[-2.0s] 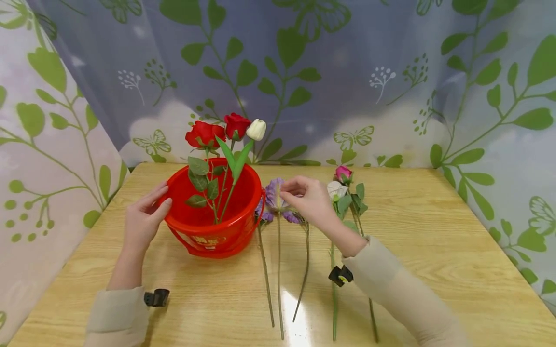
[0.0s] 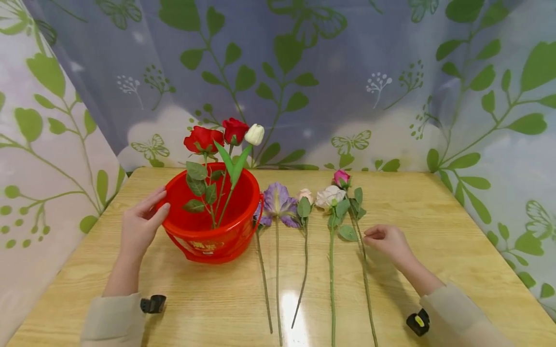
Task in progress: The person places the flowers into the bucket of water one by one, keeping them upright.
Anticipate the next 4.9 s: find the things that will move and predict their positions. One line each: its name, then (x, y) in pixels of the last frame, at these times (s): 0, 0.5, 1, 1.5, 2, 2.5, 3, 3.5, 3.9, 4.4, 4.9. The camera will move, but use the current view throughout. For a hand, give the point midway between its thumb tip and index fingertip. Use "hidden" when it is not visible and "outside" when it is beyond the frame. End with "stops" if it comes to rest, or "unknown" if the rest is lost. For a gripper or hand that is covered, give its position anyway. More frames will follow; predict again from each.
bright pink rose: (359, 233) (359, 233) (358, 232) (359, 231) (368, 222) (370, 204) (370, 182) (354, 141) (343, 123) (342, 103) (320, 108)
right hand: (360, 233) (359, 233) (356, 233) (358, 233) (366, 227) (370, 215) (366, 204) (350, 176) (336, 153) (323, 130) (297, 135)

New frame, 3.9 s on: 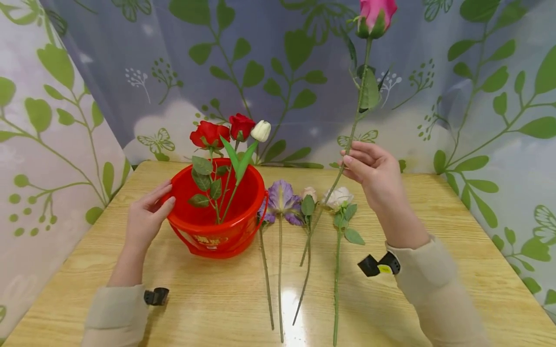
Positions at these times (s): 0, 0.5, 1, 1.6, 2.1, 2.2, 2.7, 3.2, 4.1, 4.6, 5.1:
bright pink rose: (356, 120) (353, 100) (330, 106) (300, 128) (289, 139) (287, 140) (282, 148) (279, 159) (276, 161) (269, 159) (269, 159)
right hand: (343, 152) (332, 128) (305, 132) (280, 155) (267, 167) (266, 168) (266, 169) (268, 169) (269, 171) (283, 190) (317, 212)

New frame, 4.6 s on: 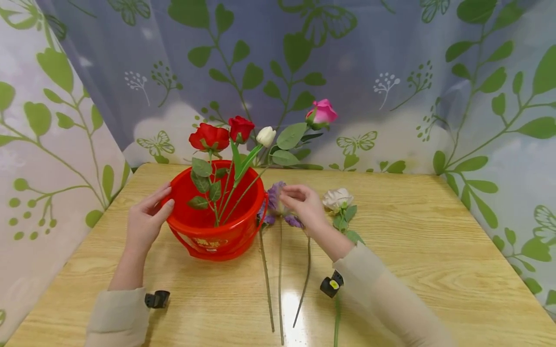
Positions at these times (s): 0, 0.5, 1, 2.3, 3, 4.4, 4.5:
large white rose: (339, 229) (339, 229) (339, 229) (339, 244) (346, 236) (320, 155) (320, 147)
right hand: (282, 192) (317, 214) (340, 233) (335, 244) (342, 235) (313, 166) (310, 160)

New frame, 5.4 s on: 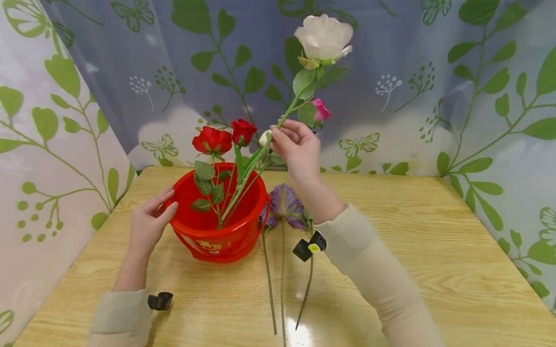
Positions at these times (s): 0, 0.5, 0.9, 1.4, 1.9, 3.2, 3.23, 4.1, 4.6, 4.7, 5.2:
large white rose: (288, 112) (246, 135) (226, 151) (213, 162) (208, 167) (194, 171) stops
right hand: (276, 129) (242, 152) (227, 171) (217, 185) (214, 188) (254, 195) (257, 195) (311, 220) (315, 233) (315, 234) (317, 237)

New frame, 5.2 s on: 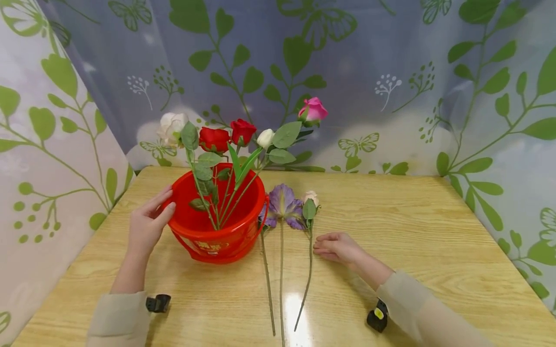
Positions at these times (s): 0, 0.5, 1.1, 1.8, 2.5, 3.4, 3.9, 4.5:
small peach rose: (311, 243) (310, 243) (310, 241) (318, 222) (330, 190) (297, 129) (262, 157) (253, 167)
right hand: (316, 238) (311, 238) (308, 240) (316, 221) (326, 193) (291, 139) (263, 164) (253, 180)

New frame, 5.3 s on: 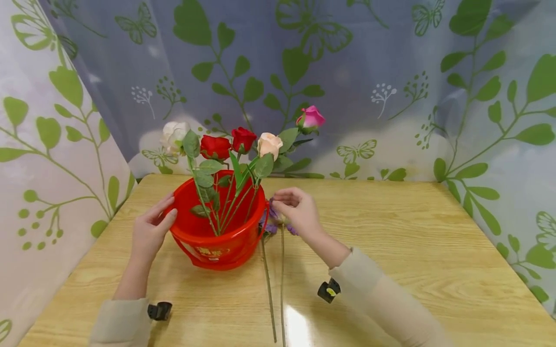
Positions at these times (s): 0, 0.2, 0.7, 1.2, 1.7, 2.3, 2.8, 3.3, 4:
purple iris: (282, 251) (282, 251) (282, 251) (282, 251) (282, 251) (284, 249) (297, 237) (315, 219) (321, 188)
right hand: (274, 198) (283, 206) (293, 226) (290, 245) (285, 251) (284, 249) (296, 241) (310, 227) (313, 199)

